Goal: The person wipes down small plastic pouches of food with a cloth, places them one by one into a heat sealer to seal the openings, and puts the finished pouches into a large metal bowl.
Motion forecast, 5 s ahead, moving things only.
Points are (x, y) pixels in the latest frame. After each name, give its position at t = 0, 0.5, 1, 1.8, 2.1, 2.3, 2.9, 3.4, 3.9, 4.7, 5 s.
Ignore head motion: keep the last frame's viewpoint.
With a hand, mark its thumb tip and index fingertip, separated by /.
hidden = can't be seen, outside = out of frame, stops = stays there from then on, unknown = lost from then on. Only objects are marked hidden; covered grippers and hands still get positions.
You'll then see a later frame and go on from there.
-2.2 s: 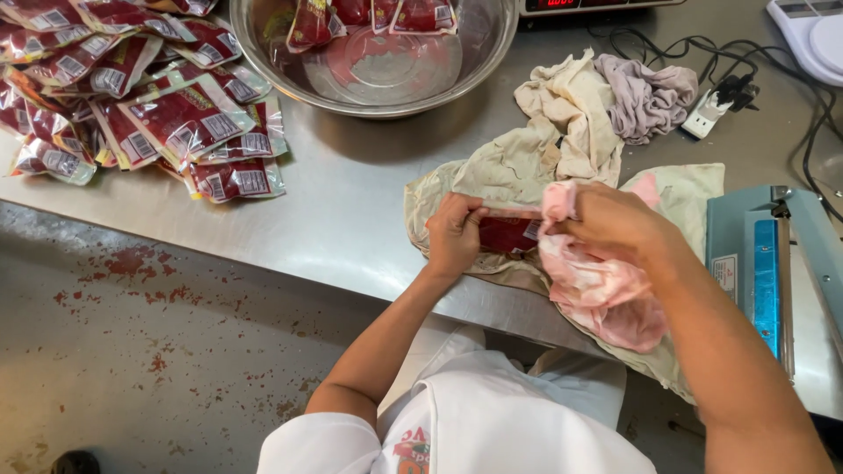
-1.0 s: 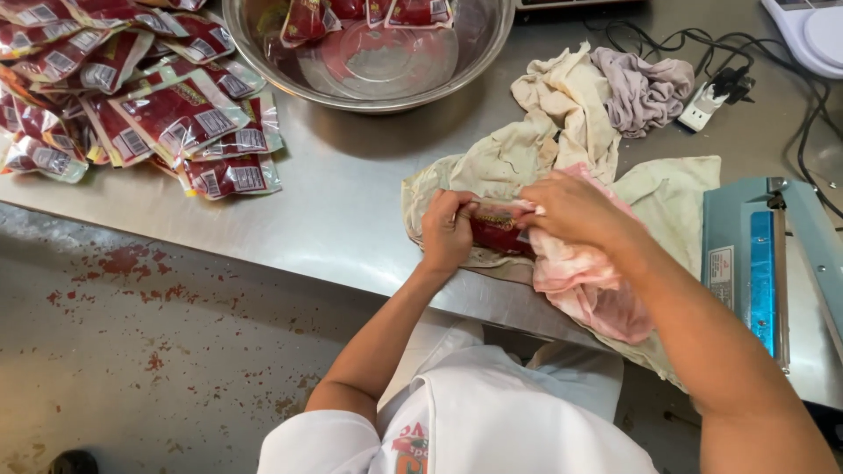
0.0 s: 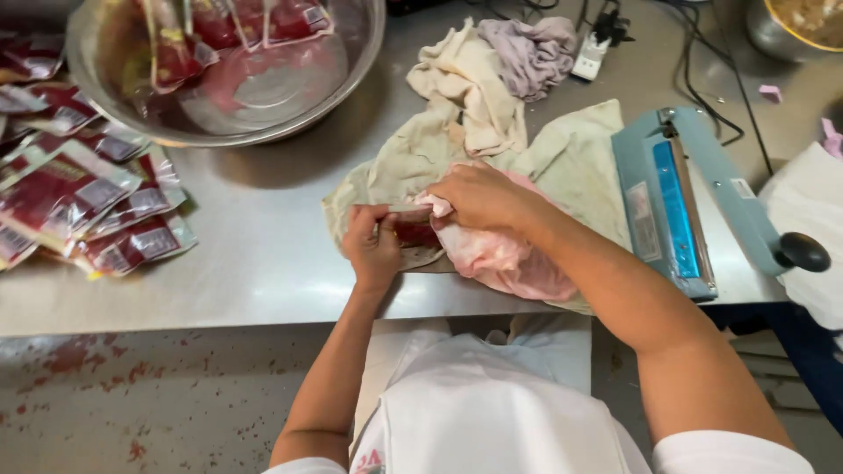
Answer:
pink cloth: (501, 250) (548, 205) (558, 167) stops
red food pouch: (415, 226) (430, 221) (481, 216) (650, 207) (647, 206) (643, 201) (638, 204) (639, 204) (640, 204) (653, 197) (667, 170)
blue heat sealer with lever arm: (714, 191) (714, 191) (714, 191) (714, 191) (704, 195) (687, 195) (687, 193) (690, 193) (690, 195) (690, 190) (718, 195)
left hand: (391, 212)/(393, 213) (385, 206)/(386, 207) (423, 220)/(410, 183) (634, 220)/(620, 201) (631, 213)/(619, 197) (632, 208)/(609, 192) (627, 207)/(605, 197) (632, 209)/(597, 197) (627, 210)/(617, 198) (668, 205)/(633, 175) (659, 188)/(649, 139)
right hand: (439, 226)/(438, 212) (519, 153)/(526, 93) (506, 213)/(516, 227) (808, 182)/(776, 183) (752, 228)/(756, 201) (720, 255)/(724, 228) (722, 262)/(720, 247) (721, 257)/(718, 253) (733, 260)/(717, 261) (723, 247)/(717, 253) (768, 214)/(768, 201)

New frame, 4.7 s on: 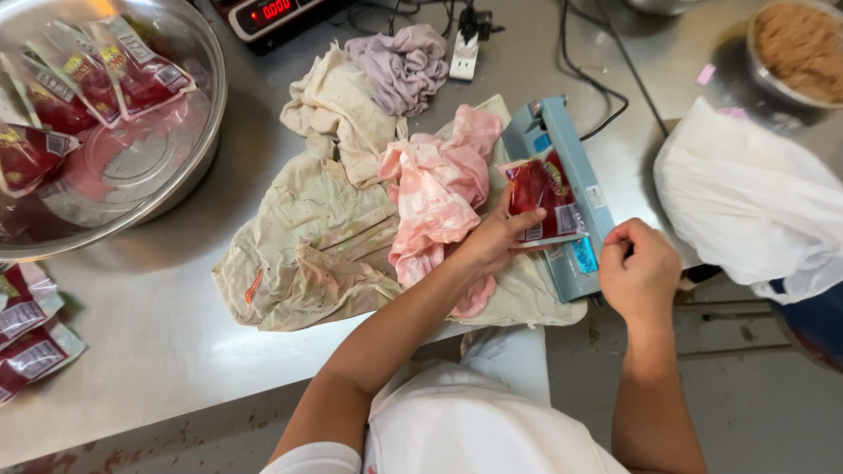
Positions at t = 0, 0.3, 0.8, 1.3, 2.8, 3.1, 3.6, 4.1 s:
pink cloth: (439, 195) (439, 195) (427, 230) (411, 218) (420, 214) (468, 202) (472, 206) (453, 212)
red food pouch: (543, 200) (532, 181) (340, 257) (335, 245) (328, 253) (320, 250) (329, 240) (327, 245)
blue heat sealer with lever arm: (580, 184) (596, 197) (552, 213) stops
left hand: (552, 210)/(524, 178) (525, 204)/(511, 151) (337, 234)/(326, 199) (295, 269)/(287, 273) (289, 284)/(282, 290) (362, 262)/(347, 256) (359, 271)/(358, 272) (358, 260)/(359, 266)
right hand: (615, 241)/(610, 248) (638, 206)/(639, 192) (430, 215)/(420, 184) (406, 169)/(374, 117) (367, 277)/(344, 261) (424, 260)/(414, 247) (412, 241)/(401, 219) (381, 255)/(369, 248)

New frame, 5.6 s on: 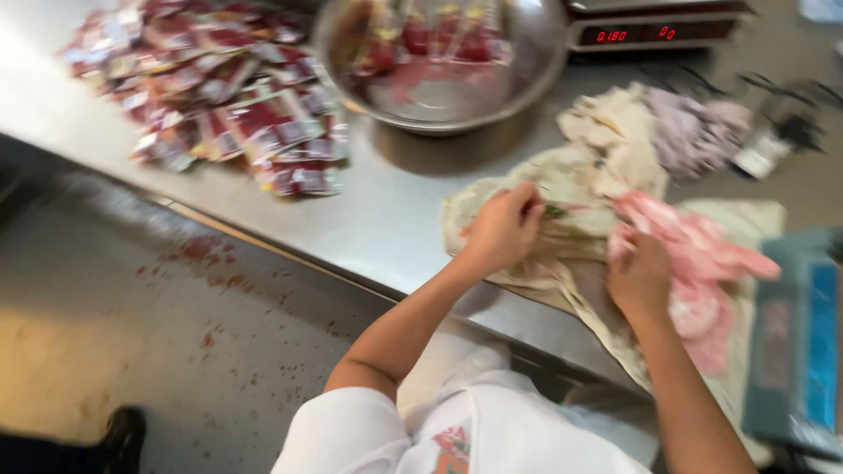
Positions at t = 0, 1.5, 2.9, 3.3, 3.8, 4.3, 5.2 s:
pink cloth: (692, 270) (686, 278) (690, 280) (690, 280) (690, 263) (703, 267) (647, 302)
red food pouch: hidden (530, 47) (570, 247) (565, 253) stops
left hand: (541, 209)/(537, 209) (521, 9)/(530, 10) (538, 229)/(542, 230) (527, 224)/(535, 230) (528, 229)/(528, 226) (536, 222)/(533, 221) (545, 232)/(540, 231)
right hand: (623, 248)/(627, 234) (615, 253)/(618, 238) (610, 252)/(610, 255) (617, 263)/(612, 267) (622, 298)/(624, 258) (632, 265)/(676, 252) (615, 261)/(623, 247)

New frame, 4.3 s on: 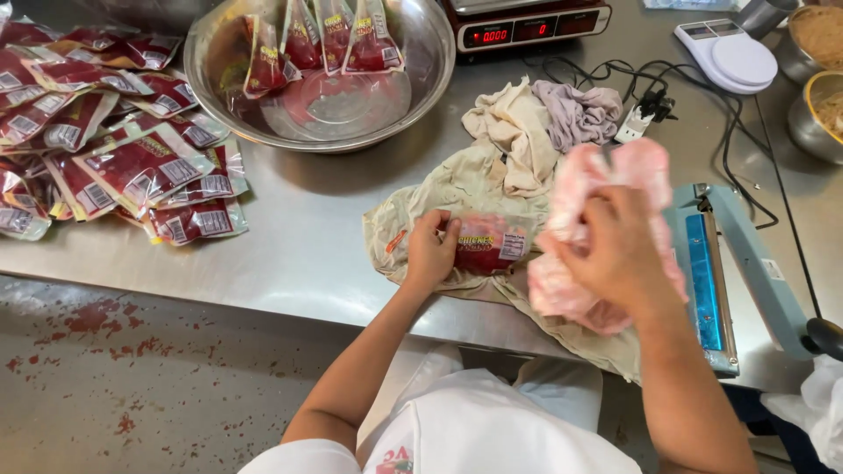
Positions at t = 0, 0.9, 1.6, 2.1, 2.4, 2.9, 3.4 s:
pink cloth: (603, 237) (566, 274) (518, 271) (533, 280) (550, 280) (562, 256) (562, 276)
red food pouch: (490, 244) (490, 248) (457, 259) (467, 249) (482, 252) (481, 257) (487, 252)
left hand: (456, 221)/(454, 221) (466, 230)/(461, 231) (457, 233)/(459, 240) (467, 235)/(463, 238) (464, 234)/(463, 236) (472, 237)/(471, 236) (456, 242)/(462, 240)
right hand: (547, 248)/(579, 229) (533, 243)/(537, 229) (460, 263)/(450, 211) (486, 260)/(498, 232) (532, 261)/(539, 234) (495, 250)/(509, 195) (533, 246)/(531, 230)

